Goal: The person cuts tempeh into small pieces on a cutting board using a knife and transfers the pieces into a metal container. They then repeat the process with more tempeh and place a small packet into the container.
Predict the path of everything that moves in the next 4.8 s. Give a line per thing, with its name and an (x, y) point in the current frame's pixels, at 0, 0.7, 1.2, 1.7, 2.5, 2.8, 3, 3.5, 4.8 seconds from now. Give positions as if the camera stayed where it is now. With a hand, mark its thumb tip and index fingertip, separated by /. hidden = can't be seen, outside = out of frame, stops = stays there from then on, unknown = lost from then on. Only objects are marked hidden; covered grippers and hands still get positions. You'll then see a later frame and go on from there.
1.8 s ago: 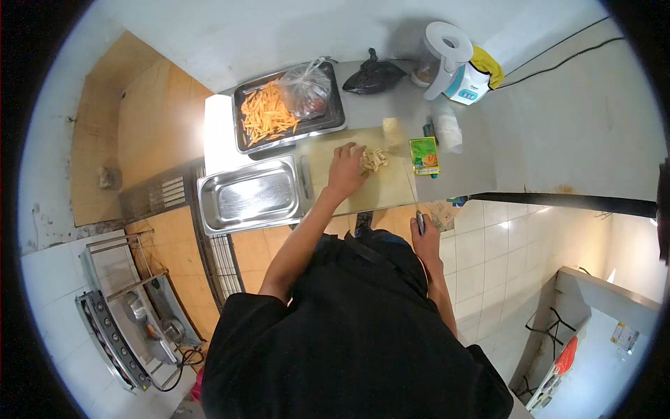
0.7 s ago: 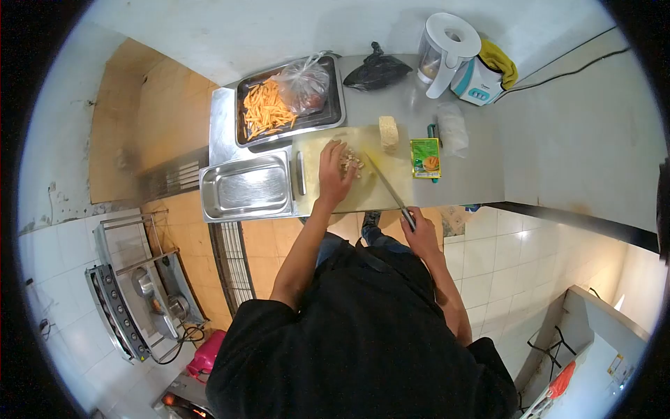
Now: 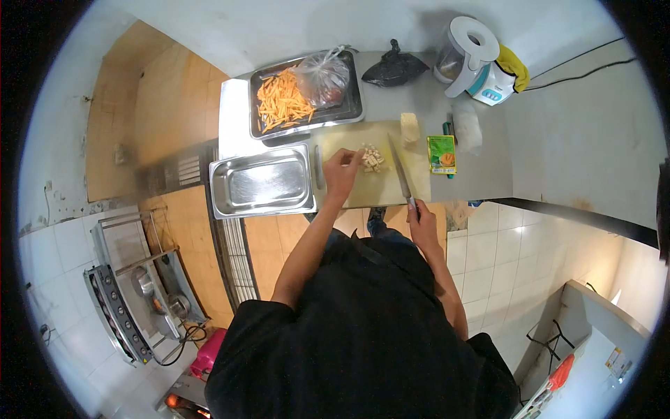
kitchen knife: (402, 176) (395, 180) (387, 175) (398, 176) (376, 182) (376, 182) (378, 181) (377, 182) (282, 210)
left hand: (359, 150)/(358, 147) (373, 157)/(363, 131) (376, 160)/(365, 138) (367, 156)/(358, 135) (382, 156)/(376, 135) (380, 156)/(379, 140) (381, 156)/(383, 145) (380, 154)/(384, 146) (241, 169)/(242, 163)
right hand: (409, 203)/(409, 201) (398, 208)/(403, 190) (391, 202)/(396, 183) (402, 206)/(407, 188) (379, 204)/(384, 187) (378, 205)/(383, 188) (379, 205)/(384, 188) (380, 206)/(384, 188) (299, 236)/(298, 216)

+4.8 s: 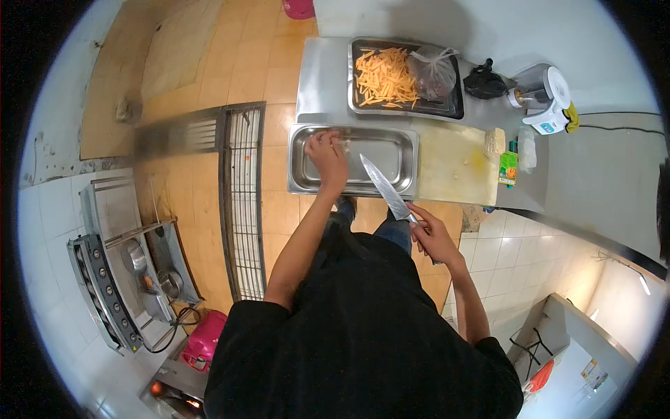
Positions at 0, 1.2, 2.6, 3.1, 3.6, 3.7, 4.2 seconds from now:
kitchen knife: (389, 194) (474, 178) (396, 181) (429, 186) (472, 182) (472, 179) (479, 177)
left hand: (334, 140)/(335, 132) (488, 174)/(467, 144) (384, 137)/(363, 114) (385, 133)/(384, 121) (416, 152)/(416, 149) (415, 153)/(415, 148) (450, 164)/(450, 156)
right hand: (409, 224)/(405, 202) (481, 200)/(481, 184) (411, 199)/(405, 178) (445, 218)/(442, 197) (480, 210)/(480, 194) (481, 209)/(481, 192) (487, 205)/(485, 189)

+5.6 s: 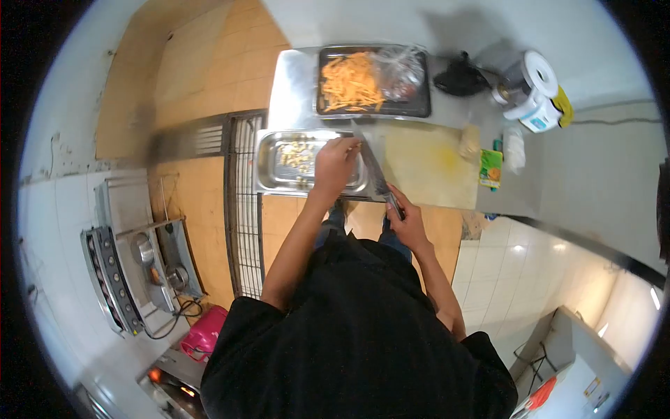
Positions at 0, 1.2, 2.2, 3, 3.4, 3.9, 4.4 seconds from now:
kitchen knife: (376, 171) (381, 163) (402, 160) (395, 165) (404, 165) (392, 164) (410, 187)
pile of diced tempeh: (296, 157) (309, 154) (316, 164) (310, 165) stops
left hand: (358, 147)/(358, 140) (315, 154)/(305, 141) (305, 149)/(307, 146) (337, 165)/(341, 157) (307, 155)/(310, 147) (338, 152)/(334, 153) (373, 179)/(377, 169)
right hand: (389, 204)/(389, 182) (392, 200)/(395, 179) (411, 196)/(414, 175) (404, 199)/(407, 179) (409, 201)/(414, 181) (396, 200)/(402, 181) (402, 217)/(412, 202)

